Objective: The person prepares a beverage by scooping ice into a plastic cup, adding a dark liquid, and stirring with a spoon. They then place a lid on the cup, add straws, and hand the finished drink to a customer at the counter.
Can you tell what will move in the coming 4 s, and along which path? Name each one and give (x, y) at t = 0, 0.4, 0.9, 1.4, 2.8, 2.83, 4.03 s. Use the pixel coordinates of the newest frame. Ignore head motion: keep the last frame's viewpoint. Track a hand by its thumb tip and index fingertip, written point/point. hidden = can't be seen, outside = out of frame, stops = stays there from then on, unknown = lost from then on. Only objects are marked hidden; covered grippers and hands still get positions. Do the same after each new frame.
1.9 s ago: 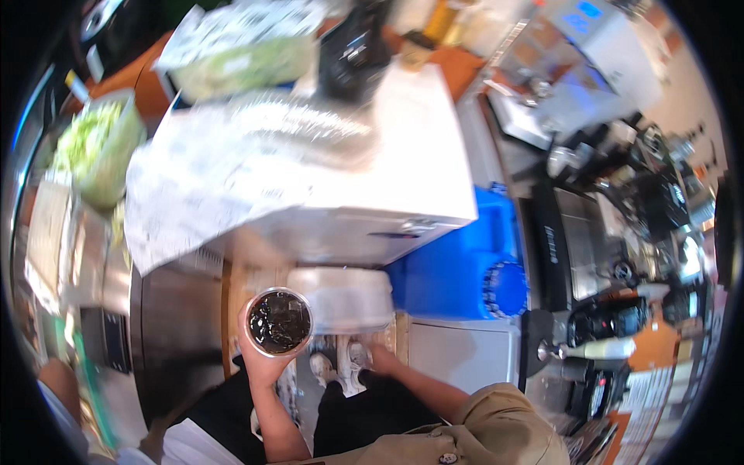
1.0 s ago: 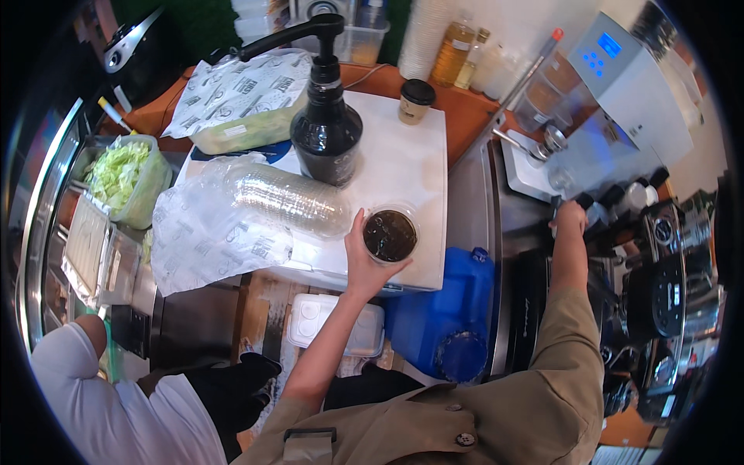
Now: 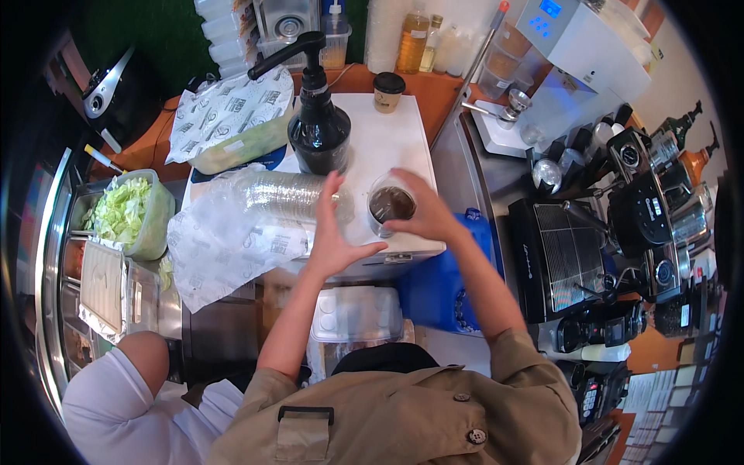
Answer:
clear plastic cup of dark iced drink: (392, 207) (402, 204) (404, 205) (404, 202) outside outside hidden
clear plastic cup lid: (391, 201) (401, 201) (405, 202) (403, 199) outside outside hidden
left hand: (383, 244)/(332, 176) (420, 218)/(400, 174) (415, 221)/(401, 179) (416, 219)/(397, 173) outside outside unknown
right hand: (393, 221)/(400, 169) (411, 217)/(413, 183) (415, 208)/(407, 201) (397, 179)/(388, 181) outside outside unknown

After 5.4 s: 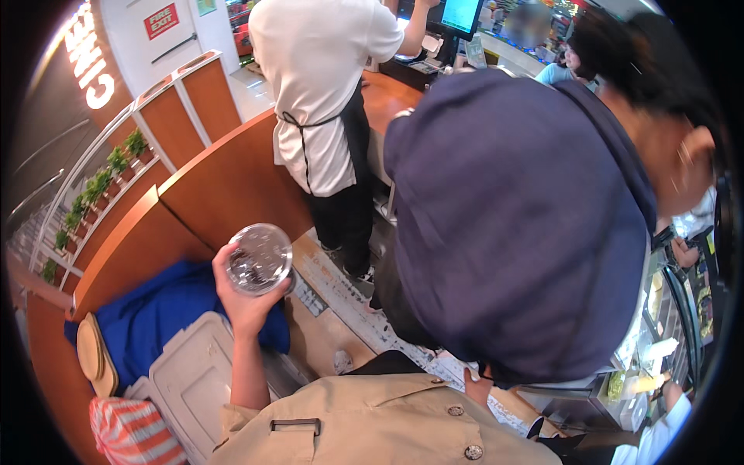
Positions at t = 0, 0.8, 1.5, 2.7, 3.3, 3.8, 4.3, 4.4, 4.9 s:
clear plastic cup of dark iced drink: (260, 262) (435, 124) (446, 124) stops
clear plastic cup lid: (259, 258) (436, 119) (447, 120) (447, 120) (447, 120) (447, 120) hidden hidden hidden
bunch of wrapped black straws: hidden hidden hidden hidden hidden hidden hidden (685, 243) (668, 270)
left hand: (288, 280)/(240, 244) (445, 141)/(426, 111) (445, 172)/(439, 134) (564, 286)/(576, 281) (578, 265)/(584, 246) (585, 274)/(587, 255) (576, 275)/(580, 256) (578, 274)/(583, 256) (652, 271)/(658, 250)
right hand: (468, 371)/(483, 363) (460, 368)/(474, 369) (424, 308)/(435, 304) (649, 295)/(650, 293) (662, 229)/(664, 230) (662, 231)/(666, 232) (677, 237)/(679, 236) (682, 237)/(683, 236) (687, 269)/(686, 264)

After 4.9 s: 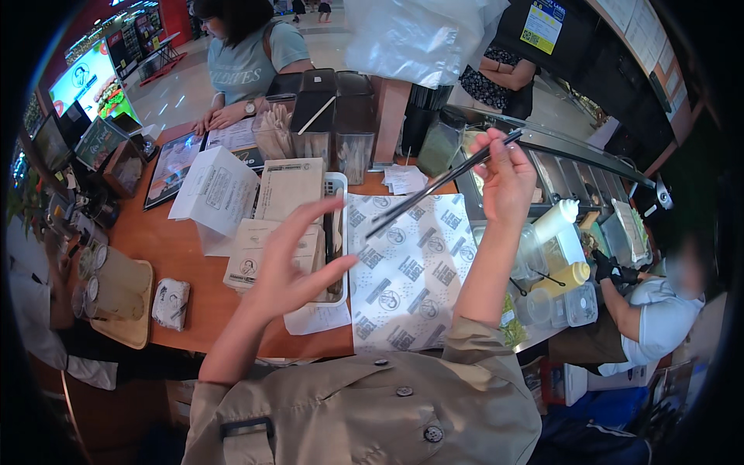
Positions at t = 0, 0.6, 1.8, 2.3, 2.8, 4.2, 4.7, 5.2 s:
bunch of wrapped black straws: (442, 183) (392, 214) (339, 223) (329, 219) (323, 220) (327, 274) (259, 332) (156, 342)
left hand: (354, 263)/(342, 209) (392, 223)/(403, 215) (341, 240)/(351, 240) (334, 240)/(343, 239) (326, 237)/(336, 235) (345, 287)/(328, 281) (268, 364)/(281, 350) (165, 366)/(170, 352)
right hand: (498, 141)/(492, 130) (417, 155)/(415, 149) (432, 87)/(435, 76) (437, 86)/(434, 72) (446, 72)/(450, 64) (363, 187)/(363, 183) (317, 194)/(315, 190) (327, 198)/(325, 195)

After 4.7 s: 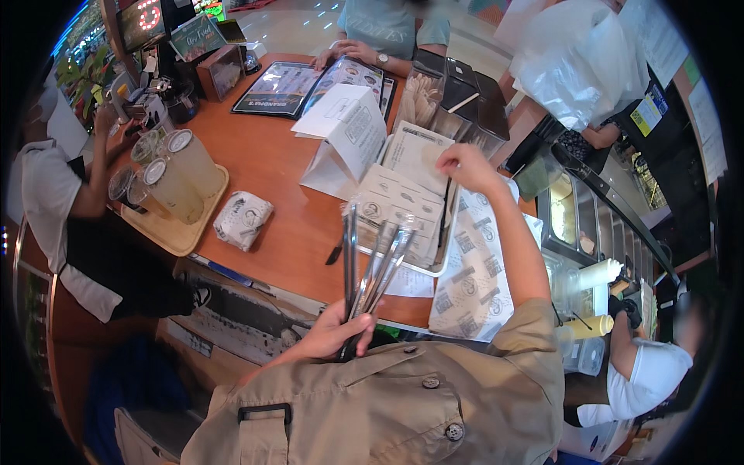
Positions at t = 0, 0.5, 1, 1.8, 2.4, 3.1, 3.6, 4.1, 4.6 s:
bunch of wrapped black straws: (366, 279) (225, 260) (209, 272) (123, 246) (151, 221) (182, 232) stops
brown printed paper napkins: (418, 159) (428, 153) (423, 133) (149, 249) (164, 233) (170, 254) (170, 254) (170, 254) (172, 244)
left hand: (368, 314)/(378, 304) (220, 287)/(231, 274) (220, 310)/(221, 293) (135, 267)/(127, 253) (133, 238)/(134, 222) (164, 242)/(171, 223) (156, 243)/(158, 235) (156, 245)/(157, 241) (156, 238)/(159, 234)
right hand: (446, 171)/(443, 166) (442, 177)/(441, 174) (436, 131)/(435, 127) (166, 256)/(170, 235) (179, 243)/(184, 226) (190, 272)/(181, 264) (184, 273)/(179, 262) (187, 273)/(180, 262) (186, 259)/(185, 253)

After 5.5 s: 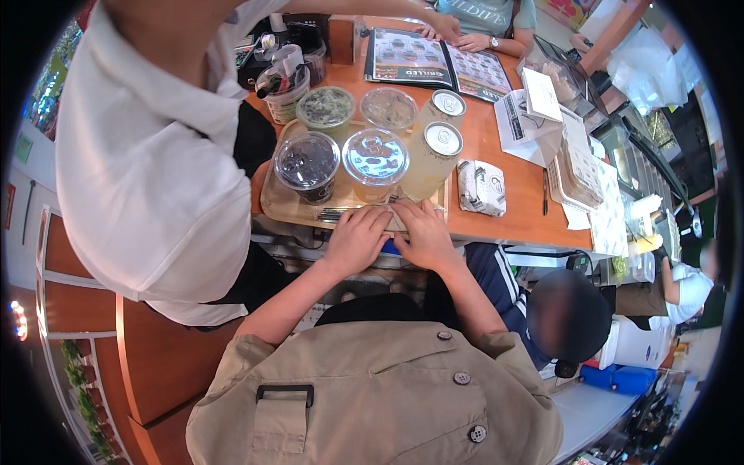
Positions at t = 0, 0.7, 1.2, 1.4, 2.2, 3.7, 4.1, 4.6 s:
bunch of wrapped black straws: (363, 214) (359, 213) (359, 212) (357, 214) (350, 218) (356, 220) (356, 217) (347, 226)
left hand: (387, 238)/(389, 214) (380, 231)/(385, 215) (370, 232)/(374, 213) (366, 236)/(366, 217) (370, 216)/(370, 216) (374, 221)/(370, 222) (372, 216)/(364, 216) (363, 227)/(357, 225)
right hand: (402, 232)/(397, 205) (414, 211)/(420, 205) (412, 234)/(406, 215) (420, 237)/(416, 219) (428, 224)/(424, 217) (528, 114)/(506, 97) (495, 123)/(471, 115) (472, 132)/(442, 132)

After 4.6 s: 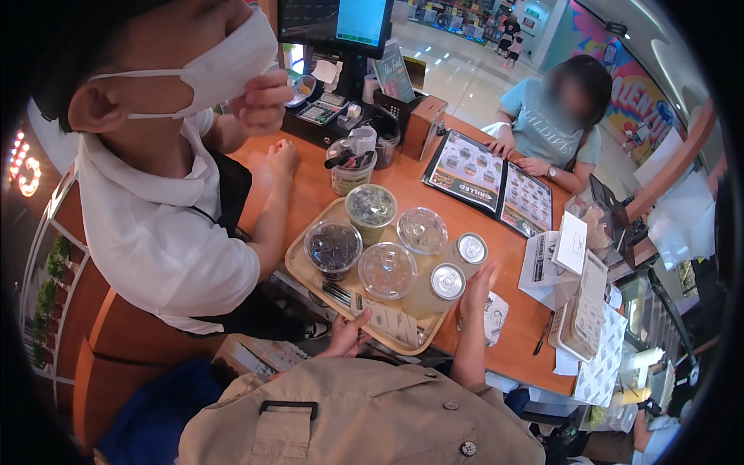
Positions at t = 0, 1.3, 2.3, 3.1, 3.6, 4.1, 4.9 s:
clear plastic cup of dark iced drink: (334, 250) (301, 261) (219, 226) (207, 202) (207, 200) (204, 197) (192, 192)
clear plastic cup lid: (334, 245) (298, 256) (215, 218) (204, 194) (204, 193) (203, 193) (190, 191)
bunch of wrapped black straws: (355, 305) (332, 315) (261, 278) (247, 253) (240, 255) (233, 254) hidden
brown printed paper napkins: (388, 321) (365, 331) (281, 290) (259, 268) (255, 267) (250, 269) (223, 269)
wooden serving tray with drinks: (372, 279) (348, 288) (278, 254) (258, 233) (257, 238) (255, 237) (246, 235)
left hand: (367, 311)/(365, 306) (340, 312)/(343, 309) (335, 312)/(322, 293) (322, 294)/(306, 277) (310, 304)/(298, 285) (311, 309)/(293, 290) (283, 299)/(290, 301)
right hand: (495, 263)/(471, 253) (460, 263)/(443, 253) (362, 247)/(360, 238) (320, 281)/(309, 288) (319, 285)/(307, 296) (317, 280)/(307, 292) (309, 291)/(301, 287)

